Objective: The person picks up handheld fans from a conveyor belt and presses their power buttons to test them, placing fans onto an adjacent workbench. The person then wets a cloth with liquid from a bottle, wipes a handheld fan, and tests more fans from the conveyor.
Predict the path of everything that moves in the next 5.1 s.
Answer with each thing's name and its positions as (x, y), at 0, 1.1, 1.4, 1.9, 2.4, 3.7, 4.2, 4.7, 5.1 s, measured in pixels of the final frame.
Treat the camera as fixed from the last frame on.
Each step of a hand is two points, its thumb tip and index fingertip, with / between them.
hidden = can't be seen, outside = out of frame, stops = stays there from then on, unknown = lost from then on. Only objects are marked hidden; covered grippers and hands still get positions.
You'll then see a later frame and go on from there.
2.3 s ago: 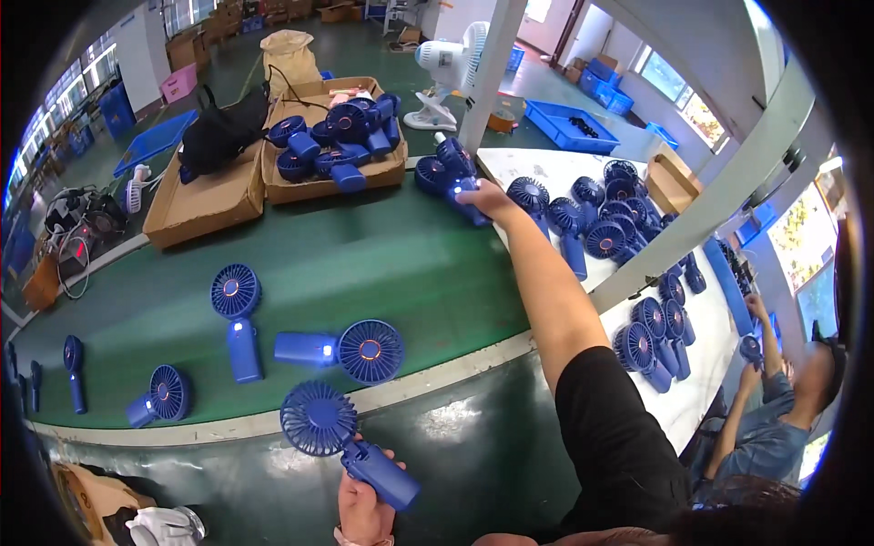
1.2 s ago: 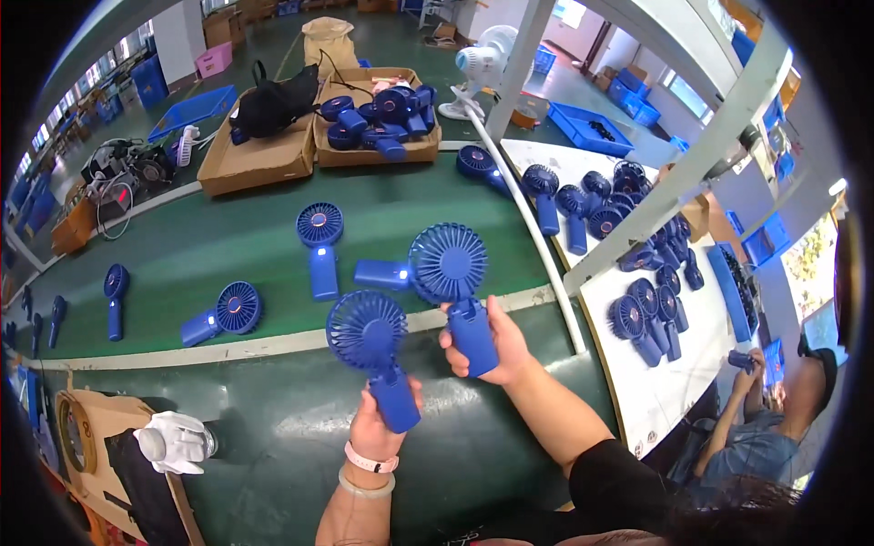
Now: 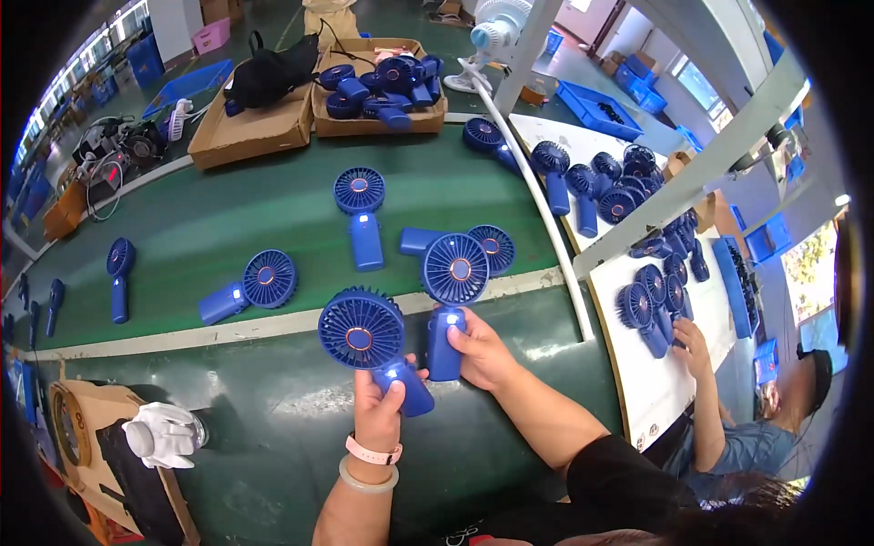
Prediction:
blue handheld fan: (374, 348) (345, 352) (337, 353) (362, 347) (354, 347) (350, 353) (353, 361) (417, 312) (474, 334)
blue handheld fan: (452, 296) (442, 307) (440, 308) (395, 329) (386, 328) (382, 326) (391, 340) (453, 312) (508, 334)
blue handheld fan: (489, 141) (489, 141) (489, 141) (489, 141) (489, 141) (448, 308) (437, 315) (505, 319) (562, 349)
left hand: (402, 379)/(384, 346) (408, 401)/(390, 373) (399, 399)/(379, 352) (395, 407)/(388, 348) (391, 408)/(377, 349) (409, 405)/(387, 345) (401, 421)/(403, 354) (396, 388)/(373, 339) (384, 373)/(378, 346)
right hand: (451, 328)/(439, 309) (437, 345)/(430, 319) (436, 346)/(429, 317) (470, 216)/(474, 193) (501, 152)/(512, 152) (444, 337)/(439, 312) (443, 354)/(435, 326) (502, 349)/(428, 332) (549, 377)/(491, 350)

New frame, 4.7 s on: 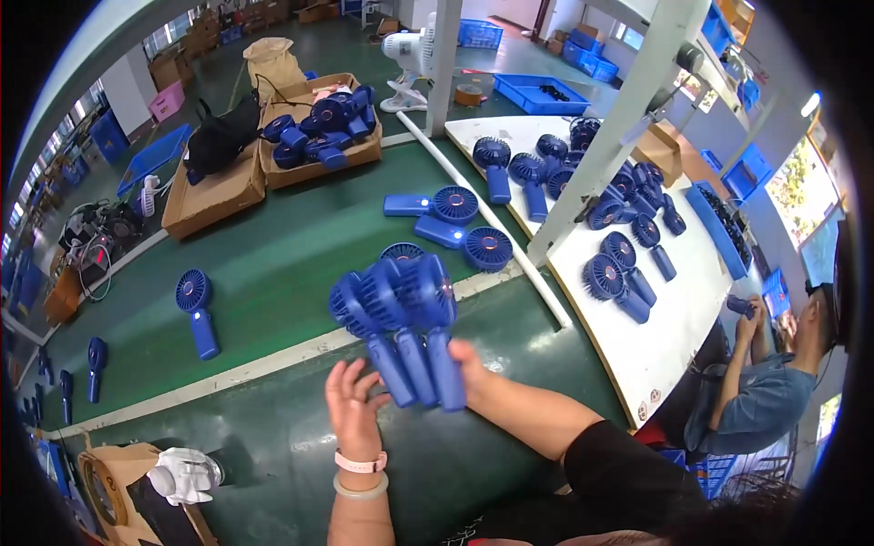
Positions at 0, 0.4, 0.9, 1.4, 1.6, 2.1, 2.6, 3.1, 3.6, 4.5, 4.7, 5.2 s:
blue handheld fan: (369, 332) (426, 341) (601, 280) (608, 252) stops
blue handheld fan: (400, 325) (455, 335) (614, 259) (621, 233) stops
blue handheld fan: (436, 322) (500, 338) (630, 246) (639, 236) stops
blue handheld fan: (468, 243) (468, 243) (468, 243) (468, 243) (468, 243) (468, 243) (444, 241) (326, 298) (326, 298) (326, 298) (382, 277) (377, 326)
blue handheld fan: (399, 259) (399, 259) (399, 259) (399, 259) (410, 270) (380, 365) (349, 354) (343, 369) (345, 364) (322, 112) stops
left hand: (367, 402)/(343, 363) (358, 391)/(349, 369) (370, 390)/(360, 373) (376, 392)/(365, 373) (377, 392)/(364, 372) (409, 402)/(377, 362) (358, 393)/(370, 364) (376, 390)/(357, 364) (369, 388)/(353, 362) (356, 389)/(354, 369) stops
right hand: (452, 350)/(388, 348) (506, 368)/(451, 352) (606, 311)/(632, 277) (505, 290)/(505, 258) (445, 287)/(432, 237) (417, 379)/(383, 322) (452, 268)/(459, 232) (401, 348)/(389, 324) (407, 393)/(392, 376) (346, 220)/(349, 187) (408, 276)/(420, 229) (448, 310)/(399, 321)

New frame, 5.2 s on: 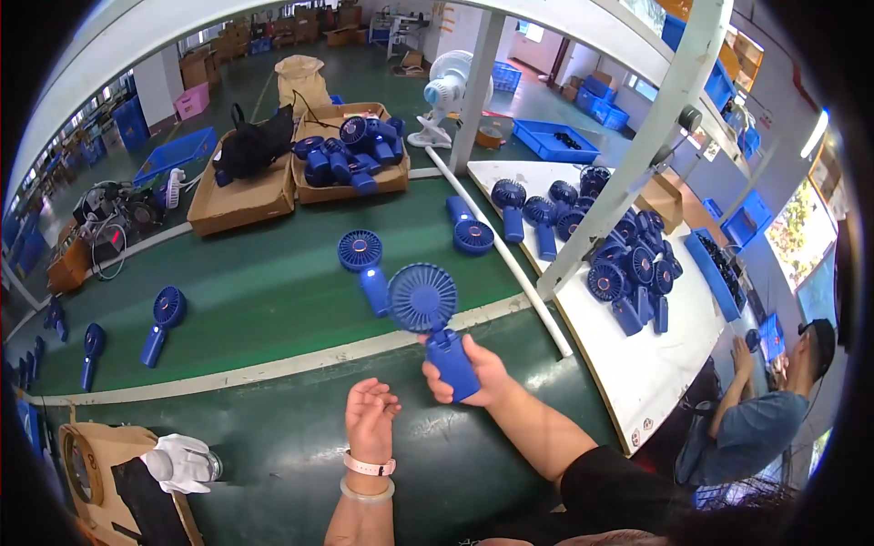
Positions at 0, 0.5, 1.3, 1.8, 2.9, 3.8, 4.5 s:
blue handheld fan: (432, 324) (414, 334) (419, 337) (422, 336) (369, 370) (367, 372) (387, 361)
blue handheld fan: (366, 266) (366, 266) (366, 266) (366, 266) (446, 247) (427, 327) (442, 329)
left hand: (380, 399)/(374, 379) (410, 408)/(399, 386) (407, 407)/(399, 387) (406, 406)/(399, 387) (421, 415)/(395, 374) (412, 414)/(387, 375) (410, 410)/(376, 374)
right hand: (470, 331)/(423, 338) (449, 345)/(414, 369) (425, 374)/(418, 352) (427, 373)/(419, 352) (457, 280)/(472, 253) (459, 363)/(426, 342) (445, 362)/(428, 346)

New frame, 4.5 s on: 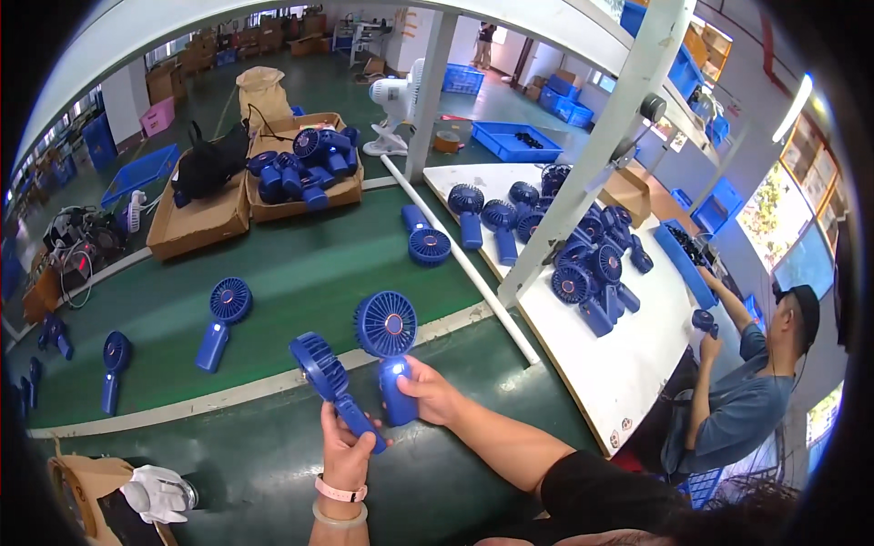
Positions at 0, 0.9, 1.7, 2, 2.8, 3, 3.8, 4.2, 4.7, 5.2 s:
blue handheld fan: (335, 386) (321, 406) (312, 398) (316, 396) (312, 395) (313, 396) (296, 405) stops
blue handheld fan: (425, 238) (425, 238) (425, 238) (422, 239) (375, 321) (371, 331) (377, 340) (374, 343) (379, 339) (375, 354)
blue handheld fan: (391, 349) (383, 354) (342, 382) (344, 376) (340, 383) (338, 382) (323, 382) stops
left hand: (370, 431)/(334, 395) (383, 448)/(366, 426) (349, 443)/(334, 394) (356, 445)/(335, 394) (359, 439)/(340, 389) (356, 440)/(338, 393) (344, 452)/(325, 397) (350, 457)/(329, 399) stops
right hand: (400, 380)/(383, 364) (390, 386)/(381, 366) (368, 319)/(362, 298) (400, 266)/(413, 233) (392, 367)/(381, 336) (392, 389)/(375, 353) (409, 361)/(376, 364) (413, 351)/(373, 371) (407, 357)/(378, 365) (384, 385)/(374, 361)

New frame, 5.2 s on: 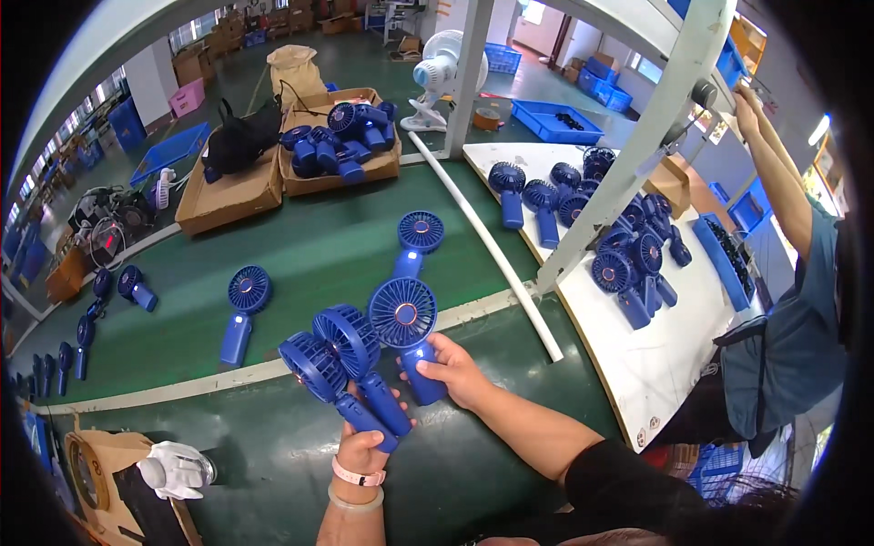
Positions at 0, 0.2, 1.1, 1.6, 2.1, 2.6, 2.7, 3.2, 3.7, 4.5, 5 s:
blue handheld fan: (332, 386) (333, 386) (382, 330) (379, 351) (422, 324) (587, 309) (588, 296) (601, 285) stops
blue handheld fan: (411, 334) (412, 337) (409, 378) (443, 337) (465, 355) (611, 271) (614, 260) stops
blue handheld fan: (361, 364) (362, 365) (394, 349) (411, 342) (441, 338) (600, 289) (603, 278) (607, 268) stops
left hand: (381, 438)/(363, 378) (383, 435)/(364, 376) (425, 430)/(385, 372) (411, 424)/(379, 370) (386, 414)/(375, 380) (385, 401)/(378, 378) (383, 401)/(377, 378) (385, 398)/(381, 376) (402, 414)/(397, 384) (399, 414)/(395, 386) (404, 521)/(399, 487)
right hand: (417, 366)/(409, 341) (417, 368)/(409, 339) (414, 413)/(394, 367) (471, 347)/(398, 365) (476, 392)/(448, 355) (599, 337)/(616, 302) (599, 323)/(618, 290) (459, 333)/(457, 321) (432, 349)/(427, 344) stops

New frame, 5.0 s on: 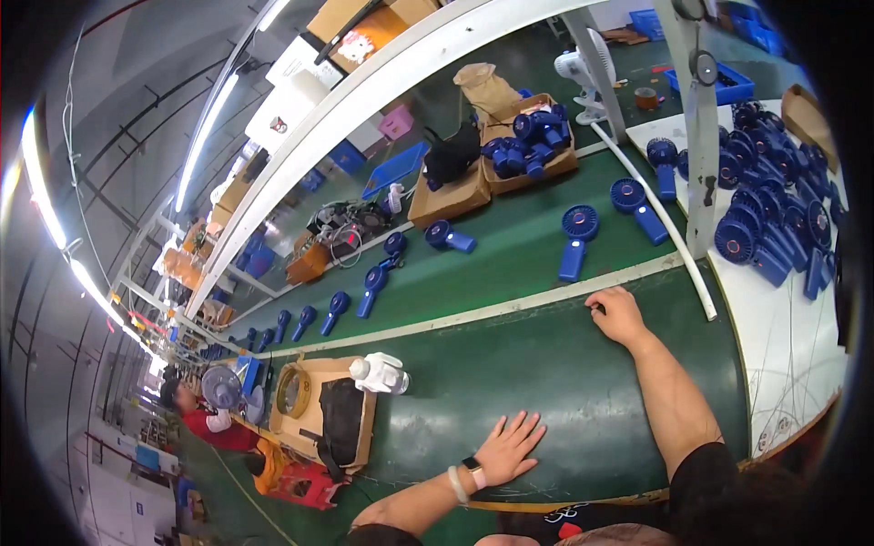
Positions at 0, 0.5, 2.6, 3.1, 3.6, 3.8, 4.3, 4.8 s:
left hand: (534, 460)/(542, 425) (464, 485)/(484, 464) (440, 470)/(456, 458) (460, 468)/(476, 462) (449, 488)/(470, 470) (453, 478)/(473, 462) (452, 454)/(478, 461) (454, 462)/(476, 461)

